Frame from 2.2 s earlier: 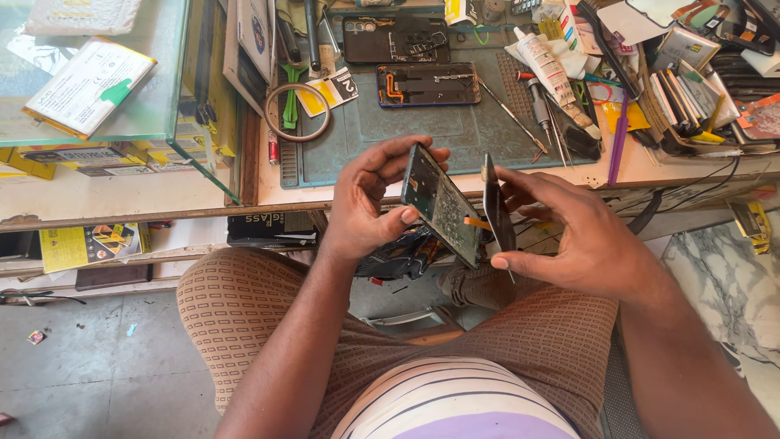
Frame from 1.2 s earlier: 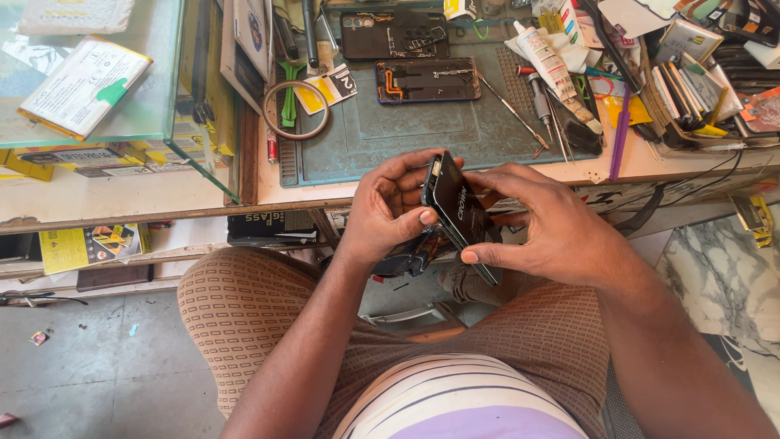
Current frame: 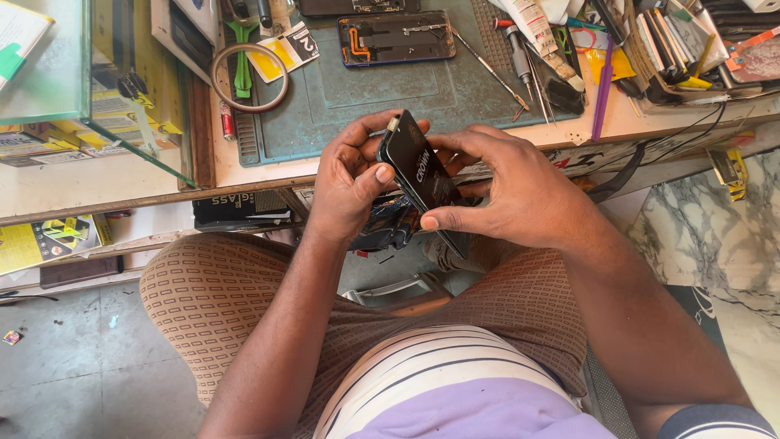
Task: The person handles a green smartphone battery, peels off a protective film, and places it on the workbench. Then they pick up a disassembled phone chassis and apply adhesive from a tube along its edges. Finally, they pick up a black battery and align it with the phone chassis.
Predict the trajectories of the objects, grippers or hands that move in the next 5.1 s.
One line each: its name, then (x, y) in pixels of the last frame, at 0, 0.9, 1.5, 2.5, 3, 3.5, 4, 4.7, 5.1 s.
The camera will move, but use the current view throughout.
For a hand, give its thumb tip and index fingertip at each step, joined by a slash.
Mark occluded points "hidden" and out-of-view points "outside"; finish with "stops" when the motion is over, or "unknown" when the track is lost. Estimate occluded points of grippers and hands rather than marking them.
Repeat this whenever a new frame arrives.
phone chassis with orange flex cable: (408, 185) (409, 181) (409, 179) (424, 180) (419, 203) (395, 174) (405, 168) stops
black CROWN phone screen: (424, 180) (425, 175) (421, 180) (430, 179) (427, 202) (399, 170) (408, 164) stops
left hand: (391, 173)/(401, 113) (401, 195)/(406, 101) (409, 200)/(407, 111) (432, 236)/(424, 118) (422, 204)/(417, 125) (338, 122)/(362, 110) (339, 121)/(371, 119) stops
right hand: (427, 232)/(429, 143) (426, 230)/(435, 135) (423, 235)/(429, 139) (438, 252)/(431, 161) (451, 249)/(434, 155) (436, 235)/(445, 171) (454, 201)/(447, 161) (432, 245)/(451, 143) (450, 210)/(442, 146)

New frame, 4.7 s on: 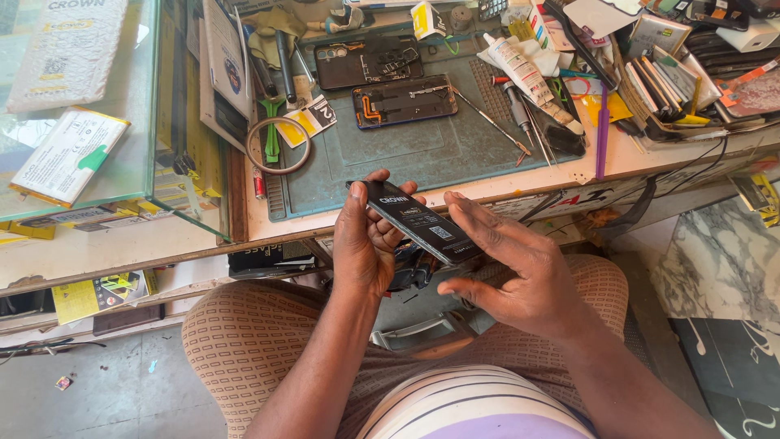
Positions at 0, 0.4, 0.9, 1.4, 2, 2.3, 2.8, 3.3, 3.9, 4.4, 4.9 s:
phone chassis with orange flex cable: (417, 224) (414, 224) (425, 233) (427, 235) (438, 254) (442, 267) (458, 262) (475, 269) (477, 244) (465, 235) (473, 243)
black CROWN phone screen: (419, 222) (417, 222) (428, 229) (429, 232) (442, 250) (448, 266) (458, 259) hidden hidden hidden hidden
left hand: (356, 186)/(383, 177) (355, 186)/(383, 177) (377, 195)/(385, 175) (388, 202)/(387, 170) (426, 239)/(408, 180) (434, 272)/(428, 198) (390, 316)/(428, 182) (435, 290)/(457, 227) (366, 201)/(446, 215) (415, 217)/(440, 240) (425, 224)/(444, 240)
right hand: (443, 296)/(453, 204) (458, 260)/(445, 206) (440, 299)/(440, 214) (442, 303)/(435, 226) (456, 332)/(445, 236) (503, 266)/(465, 218) (489, 284)/(474, 262) (493, 284)/(486, 243) (519, 251)/(497, 234) (536, 277)/(567, 187) (529, 242)/(519, 201)

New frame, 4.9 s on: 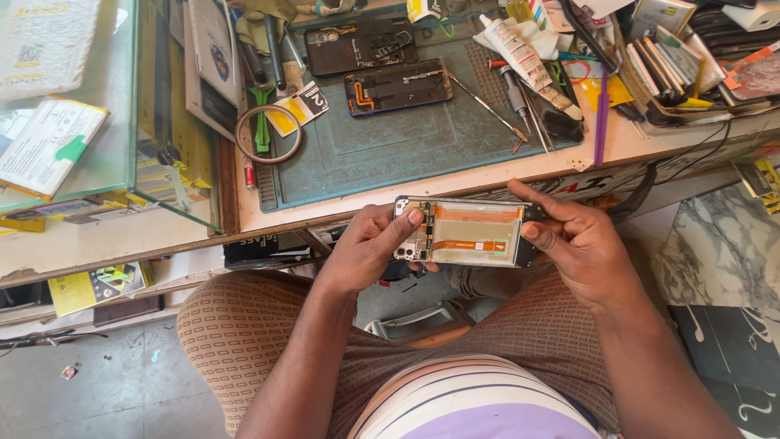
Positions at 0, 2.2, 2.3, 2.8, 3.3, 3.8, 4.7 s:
phone chassis with orange flex cable: (467, 232) (490, 207) (496, 209) (489, 171) (459, 88) (502, 75) (435, 137)
white CROWN bubble-wrap packet: (39, 39) hidden hidden (29, 5) outside stops
left hand: (417, 212)/(437, 229) (162, 3)/(88, 4) unknown
right hand: (525, 231)/(515, 188) (490, 252)/(510, 148) (494, 253)/(517, 149) (489, 215)/(499, 121) (467, 138)/(464, 44) (507, 127)/(528, 9) (448, 175)/(439, 76)

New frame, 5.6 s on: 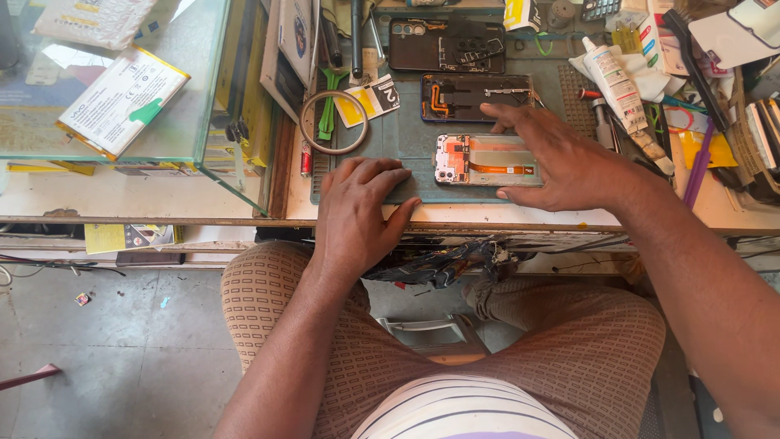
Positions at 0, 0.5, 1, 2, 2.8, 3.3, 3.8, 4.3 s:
left hand: (411, 201)/(404, 172) (412, 207)/(404, 173) (415, 205)/(411, 179) (528, 326)/(514, 292) (430, 178)/(414, 184) (451, 153)/(439, 144) (452, 165)/(440, 150) (454, 168)/(443, 151)
right hand: (504, 195)/(487, 106) (505, 196)/(491, 110) (565, 166)/(571, 131) (512, 307)/(484, 313) (553, 240)/(545, 226) (492, 173)/(493, 154) (486, 175)/(484, 156) (511, 165)/(509, 147)

